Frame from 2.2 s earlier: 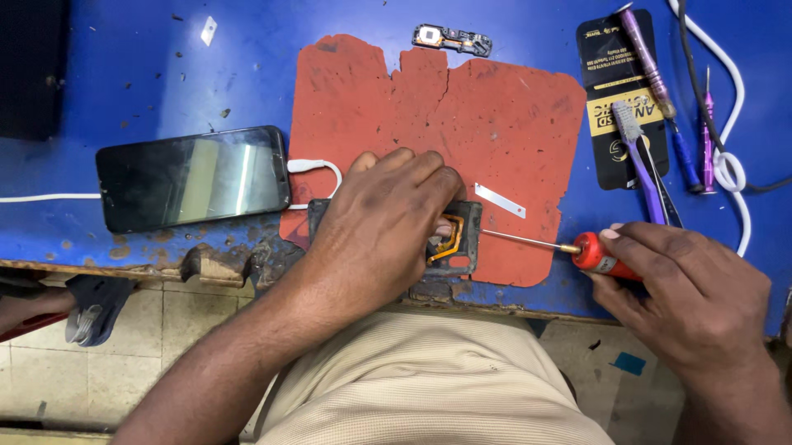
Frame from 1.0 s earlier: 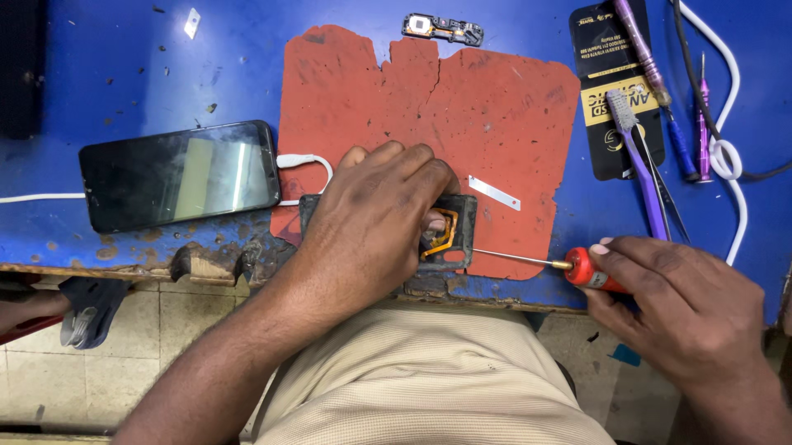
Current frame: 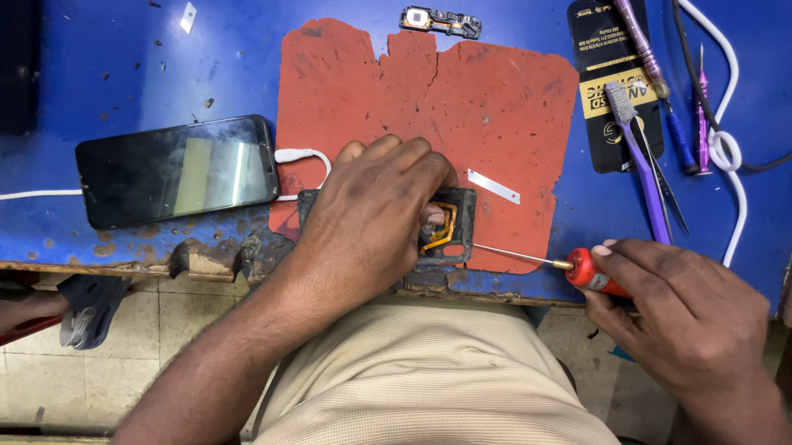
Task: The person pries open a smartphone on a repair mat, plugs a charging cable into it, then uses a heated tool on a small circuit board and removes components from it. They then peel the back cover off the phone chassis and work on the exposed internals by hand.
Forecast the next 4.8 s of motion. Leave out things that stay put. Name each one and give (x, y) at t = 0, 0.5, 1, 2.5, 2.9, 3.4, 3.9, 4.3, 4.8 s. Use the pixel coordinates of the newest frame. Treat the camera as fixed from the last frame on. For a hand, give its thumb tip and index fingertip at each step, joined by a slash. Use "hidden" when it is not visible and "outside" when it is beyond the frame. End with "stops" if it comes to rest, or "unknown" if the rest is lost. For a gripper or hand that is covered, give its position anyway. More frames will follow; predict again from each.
red-handled heated tool with metal tip: (601, 273) (599, 282) (594, 291) (589, 304) (583, 307) (576, 306) (577, 303) (578, 298) (570, 297)
right hand: (588, 286)/(605, 257) (591, 294)/(606, 262) (584, 305)/(603, 270) (578, 311)/(595, 283) (572, 313)/(588, 284) (563, 311)/(580, 282) (567, 310)/(582, 281) (569, 306)/(585, 278) (562, 303)/(574, 275)

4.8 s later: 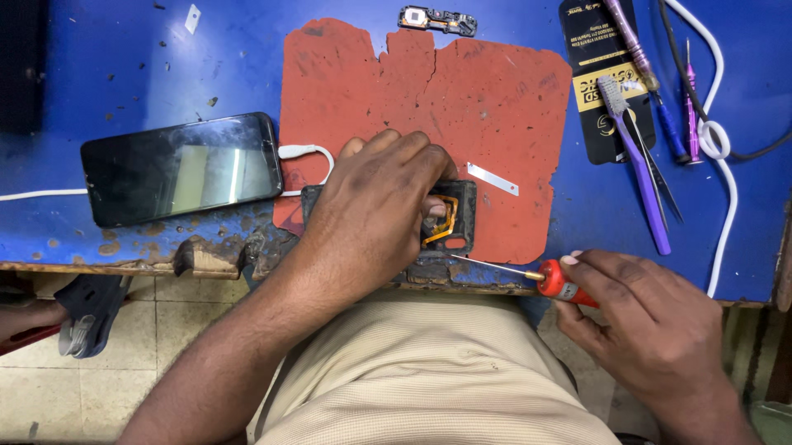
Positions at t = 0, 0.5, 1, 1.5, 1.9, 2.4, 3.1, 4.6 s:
red-handled heated tool with metal tip: (570, 286) (550, 284) (609, 167) (616, 174) stops
black phone back cover with orange flex cable: (389, 218) (389, 218) (430, 158) (479, 188) (469, 221) (470, 234) (490, 228) (488, 204)
left hand: (430, 203)/(443, 180) (431, 202)/(442, 178) (424, 118)/(425, 80) (454, 183)/(465, 109) (440, 164)/(451, 153) (439, 169)/(415, 194) (400, 178)/(430, 142) (444, 233)/(455, 171)
right hand: (562, 295)/(573, 266) (541, 297)/(553, 266) (579, 185)/(629, 136) (522, 157)/(526, 150) (499, 185)/(500, 162) (471, 259)/(468, 191) (506, 252)/(494, 196) (489, 231)/(501, 181)

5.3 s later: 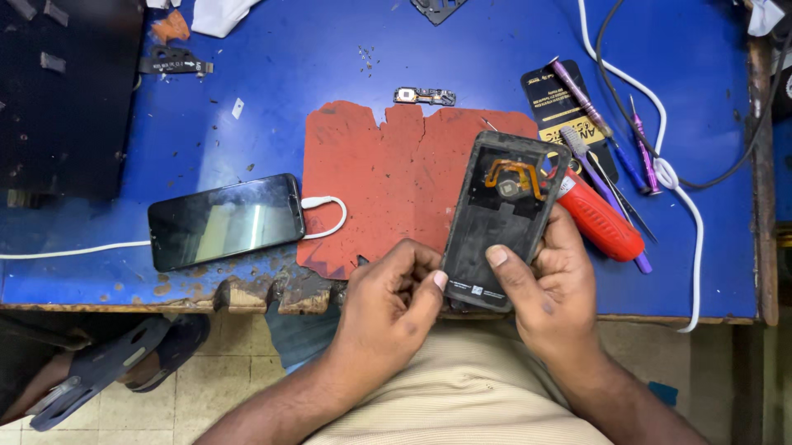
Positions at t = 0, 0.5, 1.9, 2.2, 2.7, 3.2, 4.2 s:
black phone back cover with orange flex cable: (502, 221) (498, 229) (511, 239) (510, 247) (503, 246) (498, 253) (498, 259)
left hand: (439, 277)/(439, 275) (426, 252)/(429, 250) (425, 240)/(434, 237) (427, 253)/(431, 242) (418, 251)/(423, 244) (414, 258)/(423, 250) (413, 259)/(422, 248)
right hand: (497, 253)/(511, 204) (469, 275)/(475, 249) (456, 275)/(453, 268) (458, 276)/(455, 269) (451, 278)/(451, 277) stops

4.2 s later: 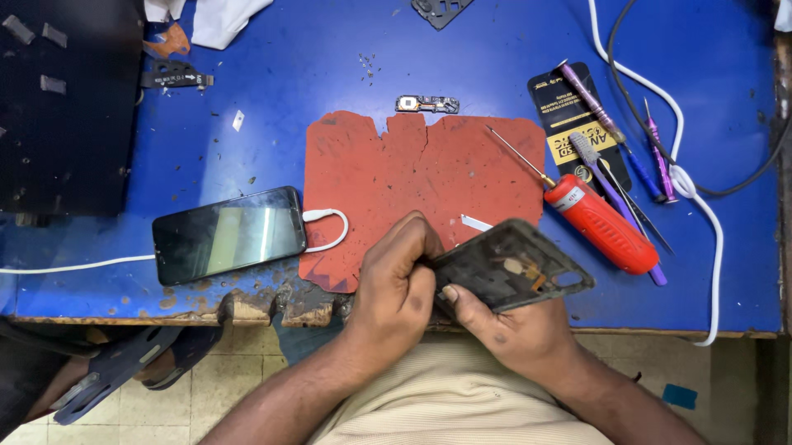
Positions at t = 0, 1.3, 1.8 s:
black phone back cover with orange flex cable: (505, 269) (512, 259) (518, 254)

